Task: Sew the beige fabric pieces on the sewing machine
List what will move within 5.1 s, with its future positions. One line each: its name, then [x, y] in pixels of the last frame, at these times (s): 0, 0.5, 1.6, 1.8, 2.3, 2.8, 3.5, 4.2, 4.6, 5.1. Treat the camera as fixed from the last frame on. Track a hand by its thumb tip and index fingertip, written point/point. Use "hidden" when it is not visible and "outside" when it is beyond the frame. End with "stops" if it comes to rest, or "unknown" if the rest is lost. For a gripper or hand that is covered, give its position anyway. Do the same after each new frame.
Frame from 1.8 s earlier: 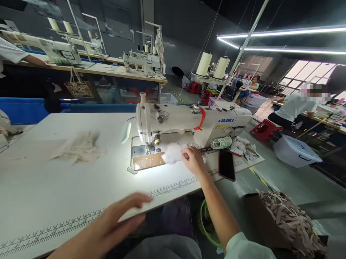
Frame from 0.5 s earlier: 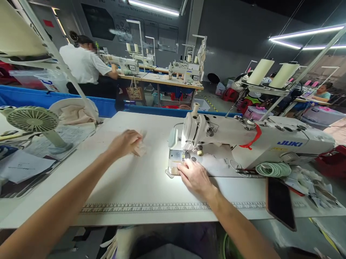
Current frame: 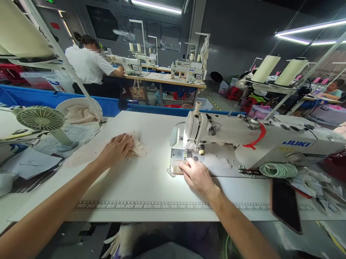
sheer beige fabric piece: [130, 146] [126, 146] [156, 171] [157, 171] [158, 171] [156, 159] [155, 155] [156, 154] [157, 154] [149, 155]
small white fabric piece: [187, 168] [187, 168] [178, 169] [179, 169] [179, 169] hidden hidden hidden hidden [182, 156]
right hand: [185, 169]/[182, 170] [185, 169]/[182, 170] [180, 170]/[181, 167] [183, 170]/[185, 171] [186, 169]/[184, 168] [184, 170]/[183, 170] [197, 159]/[194, 159] [196, 152]/[196, 158] [194, 153]/[194, 158] [191, 158]/[190, 163]

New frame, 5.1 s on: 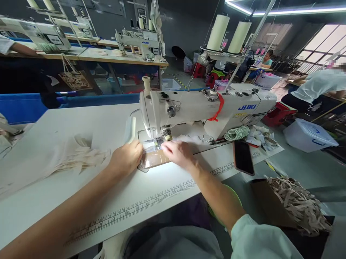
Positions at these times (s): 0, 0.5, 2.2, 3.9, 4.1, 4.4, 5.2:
sheer beige fabric piece: [110, 158] [132, 185] [82, 192] hidden hidden [87, 173] [87, 176]
small white fabric piece: [153, 147] [150, 163] [147, 165] hidden hidden hidden hidden
left hand: [140, 151]/[139, 156] [145, 166]/[139, 175] [75, 143]/[78, 147] unknown
right hand: [163, 147]/[164, 152] [146, 164]/[147, 156] [160, 160]/[156, 166] [164, 155]/[162, 159] [163, 157]/[161, 158] [163, 159]/[159, 160] [170, 148]/[165, 149]

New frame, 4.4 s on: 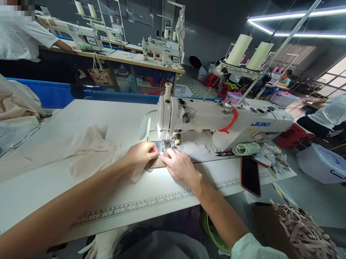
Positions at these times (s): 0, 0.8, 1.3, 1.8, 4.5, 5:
small white fabric piece: hidden hidden hidden hidden [186, 151] [193, 146]
left hand: [157, 153]/[154, 155] [156, 159]/[159, 159] [158, 158]/[160, 159] [157, 158]/[159, 158] [133, 252]/[149, 230] [190, 147]/[188, 149]
right hand: [167, 162]/[163, 161] [176, 151]/[171, 152] [176, 152]/[171, 152] [174, 143]/[176, 149] [195, 146]/[192, 148] [196, 147]/[195, 148]

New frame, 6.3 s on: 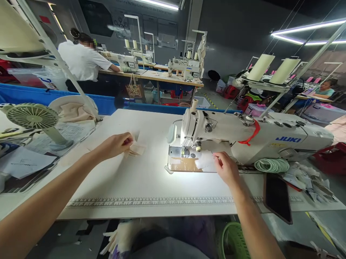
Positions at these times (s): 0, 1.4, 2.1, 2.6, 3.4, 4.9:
sheer beige fabric piece: [123, 146] [148, 176] [149, 173] [149, 176] [149, 161] [151, 156]
small white fabric piece: [206, 162] [175, 167] [177, 167] [176, 167] hidden hidden
left hand: [133, 145]/[131, 144] [177, 159]/[174, 161] [176, 158]/[174, 162] [174, 158]/[177, 161] [177, 164]/[179, 165] [179, 157]/[180, 158]
right hand: [216, 157]/[212, 157] [179, 168]/[180, 166] [182, 167]/[182, 167] [181, 168]/[181, 168] [195, 154]/[193, 157] [194, 150]/[196, 158]

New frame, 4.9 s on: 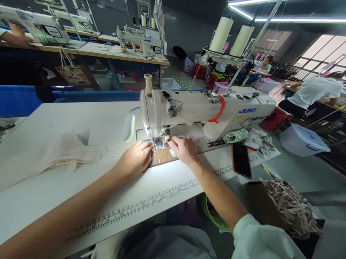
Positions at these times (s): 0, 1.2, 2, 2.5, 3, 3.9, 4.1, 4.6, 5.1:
sheer beige fabric piece: [112, 160] [69, 198] [60, 196] [91, 194] [95, 185] [83, 178] stops
small white fabric piece: hidden hidden [148, 170] [144, 162] [152, 160] hidden hidden hidden hidden
left hand: [150, 151]/[153, 151] [93, 169]/[91, 172] [74, 156]/[72, 164] [131, 154]/[127, 163] [151, 153]/[147, 156] [147, 157]/[153, 158] [145, 167]/[155, 161] [149, 158]/[152, 157] [150, 157]/[152, 158]
right hand: [167, 139]/[171, 147] [155, 155]/[155, 159] [156, 173]/[152, 176] [156, 166]/[154, 165] [163, 161]/[158, 162] [160, 160]/[158, 159] [160, 160]/[157, 158] [170, 148]/[163, 147] [166, 145]/[164, 147]

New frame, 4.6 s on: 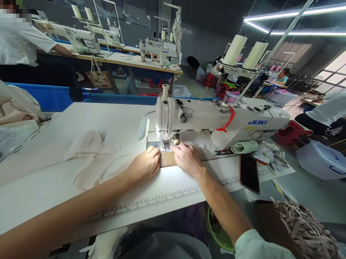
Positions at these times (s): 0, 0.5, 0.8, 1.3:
right hand: [177, 152]/[171, 150] [173, 148]/[171, 151] [175, 141]/[175, 148] [175, 142]/[177, 149]

